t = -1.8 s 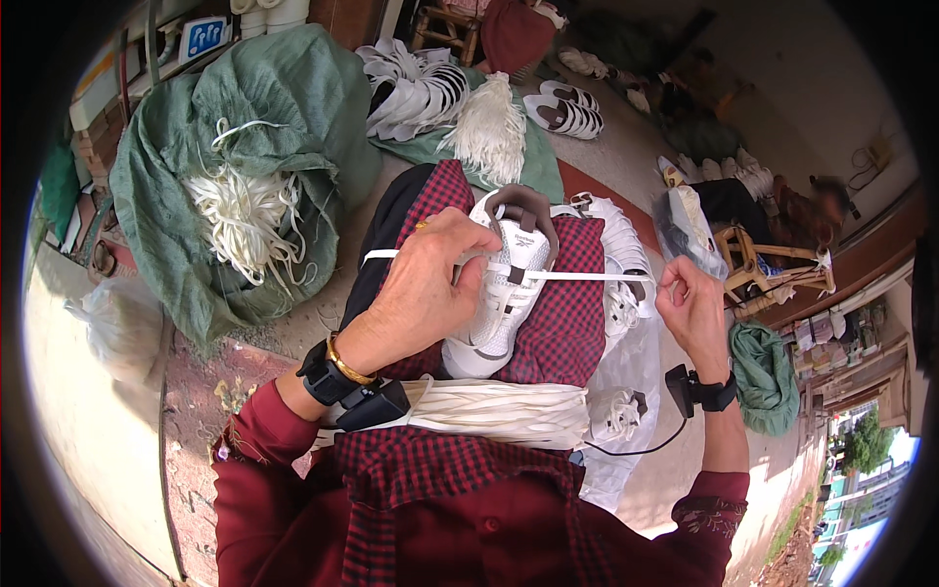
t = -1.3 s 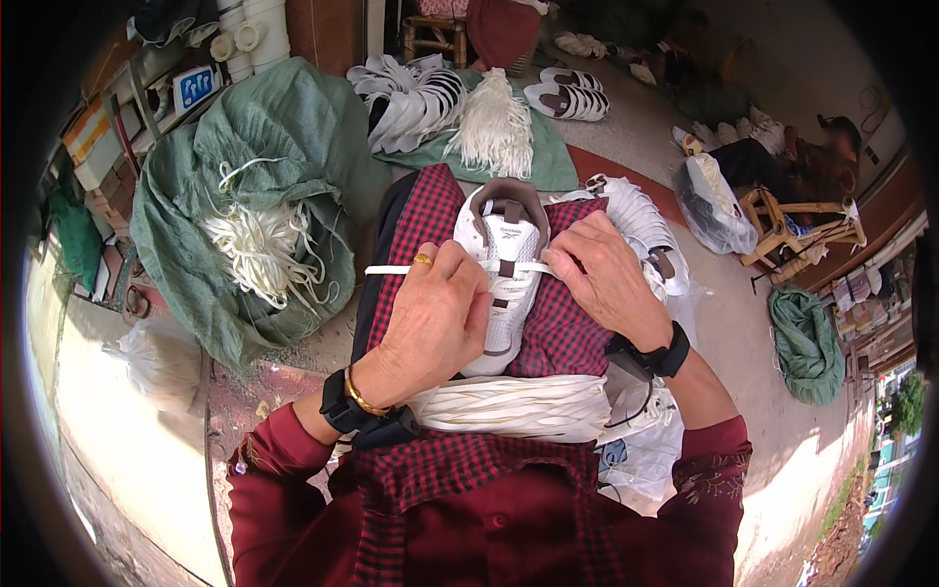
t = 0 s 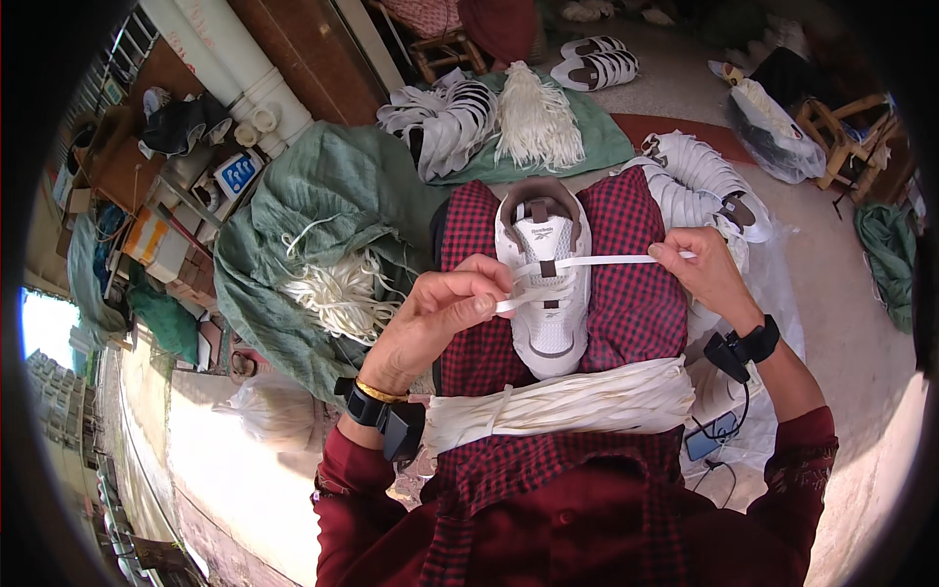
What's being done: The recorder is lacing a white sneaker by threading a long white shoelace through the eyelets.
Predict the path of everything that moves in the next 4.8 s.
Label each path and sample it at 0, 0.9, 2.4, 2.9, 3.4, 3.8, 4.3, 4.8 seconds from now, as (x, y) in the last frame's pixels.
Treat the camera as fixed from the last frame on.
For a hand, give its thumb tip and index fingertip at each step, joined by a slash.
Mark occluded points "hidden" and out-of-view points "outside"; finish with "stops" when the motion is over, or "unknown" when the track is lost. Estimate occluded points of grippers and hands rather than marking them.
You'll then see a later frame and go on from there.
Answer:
left hand: (496, 300)/(501, 312) (508, 271)/(497, 280) (515, 278)/(511, 270) (523, 273)/(517, 270) (526, 266)/(515, 260) (524, 272)/(523, 257) (511, 257)/(496, 257) (510, 260)/(497, 246)
right hand: (653, 248)/(671, 263) (603, 263)/(584, 224) (588, 264)/(575, 250) (583, 264)/(584, 250) (601, 270)/(608, 284) (592, 256)/(597, 252) (578, 243)/(574, 223) (614, 233)/(609, 209)

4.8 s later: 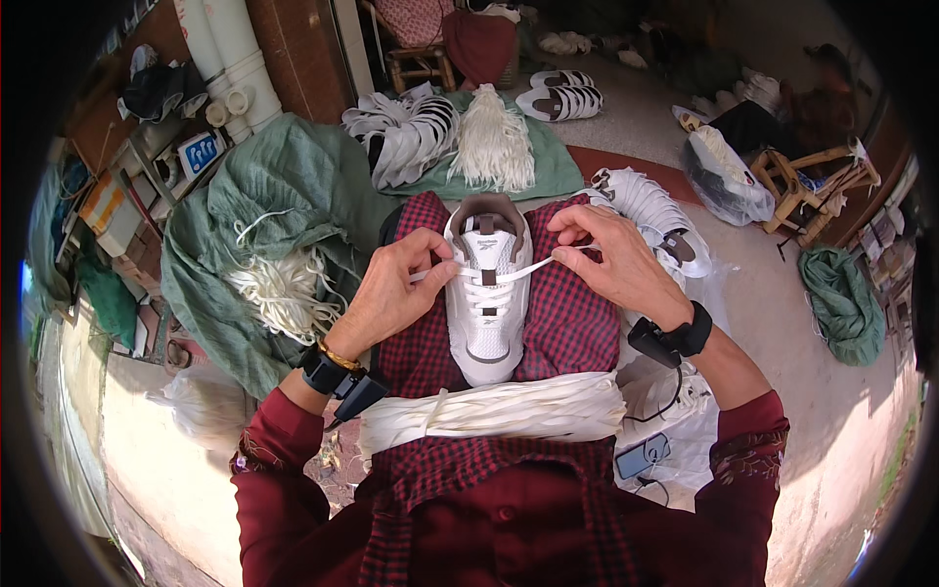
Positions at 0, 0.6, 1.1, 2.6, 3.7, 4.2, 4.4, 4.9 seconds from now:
left hand: (455, 269)/(444, 255) (470, 250)/(459, 234) (460, 273)/(449, 263) (163, 297)/(161, 282) (440, 269)/(440, 264) (447, 277)/(445, 272) stops
right hand: (557, 253)/(553, 230) (508, 248)/(519, 231) (532, 283)/(539, 264) (792, 226)/(796, 216) (525, 271)/(531, 261) (526, 277)/(518, 254) (538, 270)/(528, 254) (543, 256)/(538, 259)

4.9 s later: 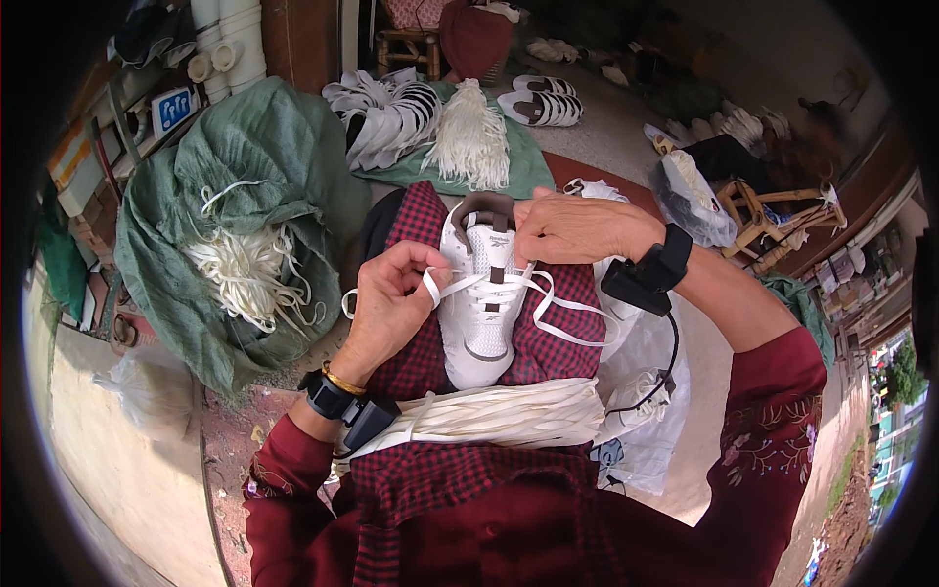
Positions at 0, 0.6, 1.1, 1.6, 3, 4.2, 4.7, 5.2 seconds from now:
long white shoelace: (493, 285) (494, 283) (488, 282) (477, 280) (487, 273) (493, 267) (479, 263) (491, 263)
left hand: (448, 272)/(447, 267) (454, 268)/(450, 257) (466, 262)/(462, 249) (435, 237)/(438, 239) (432, 265)/(428, 281) (443, 228)/(443, 225) (328, 200)/(320, 207) (364, 242)/(371, 213)
right hand: (543, 261)/(535, 264) (515, 178)/(510, 157) (485, 261)/(470, 227) (492, 250)/(480, 228) (537, 219)/(555, 250) (578, 210)/(565, 233) (563, 256)/(565, 253) (592, 258)/(593, 247)

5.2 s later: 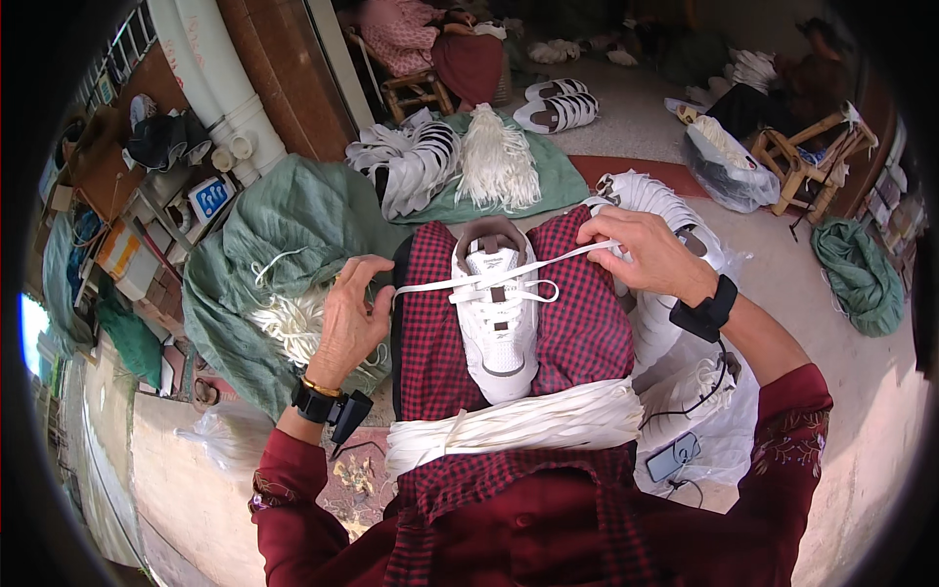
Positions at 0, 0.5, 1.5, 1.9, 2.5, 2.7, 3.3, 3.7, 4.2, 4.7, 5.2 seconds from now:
white sneaker with brown collar: (496, 308) (496, 308) (496, 308) (496, 308) (496, 310) (496, 310) (492, 321) (490, 326) (490, 312) stops
long white shoelace: (496, 285) (491, 286) (490, 286) (489, 283) (507, 286) (507, 288) (507, 298) (509, 300) (488, 279) (484, 287) (485, 290)
left hand: (384, 290)/(383, 264) (419, 277)/(433, 269) (332, 292)/(335, 284) (317, 303)/(320, 293) (480, 260)/(490, 252) (485, 274)/(493, 266) (484, 279)/(499, 269) (485, 278)/(493, 273) (403, 252)/(407, 243) (453, 275)/(455, 268) (451, 279)/(452, 264)
right hand: (594, 255)/(593, 244) (625, 251)/(617, 247) (639, 262)/(632, 253) (696, 247)/(691, 240) (531, 263)/(530, 258) (532, 273)/(533, 264) (513, 279)/(514, 266) (516, 281)/(512, 259) (545, 284)/(526, 253) (495, 254)/(473, 246) (486, 275)/(465, 247)

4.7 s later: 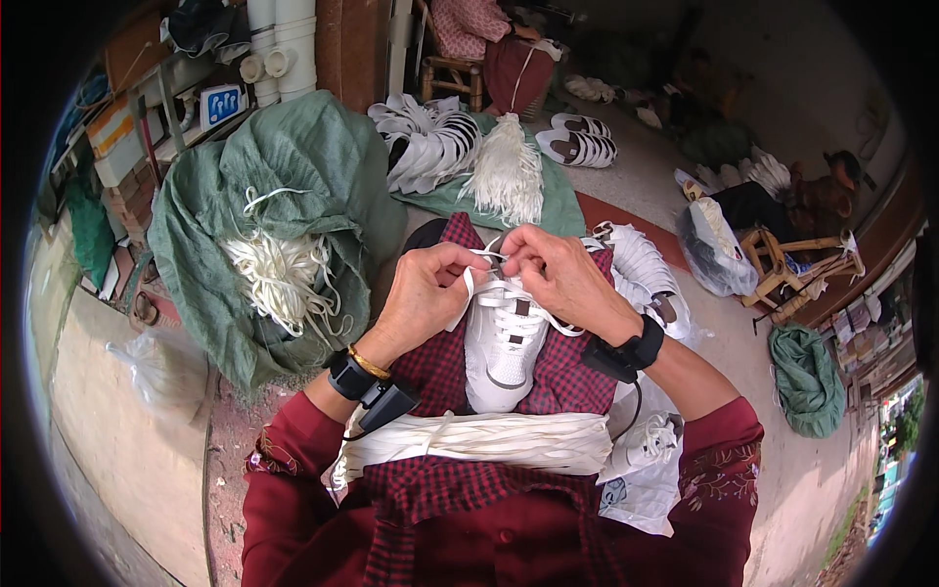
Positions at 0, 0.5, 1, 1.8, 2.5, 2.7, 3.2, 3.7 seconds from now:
left hand: (481, 274)/(483, 268) (477, 277)/(483, 263) (490, 279)/(485, 275) (400, 243)/(417, 249) (395, 252)/(419, 264) (398, 236)/(422, 247) (389, 252)/(408, 261) (392, 252)/(404, 266)
right hand: (531, 268)/(511, 253) (513, 285)/(500, 251) (510, 282)/(497, 256) (547, 282)/(555, 250) (524, 277)/(536, 246) (538, 283)/(550, 253) stops

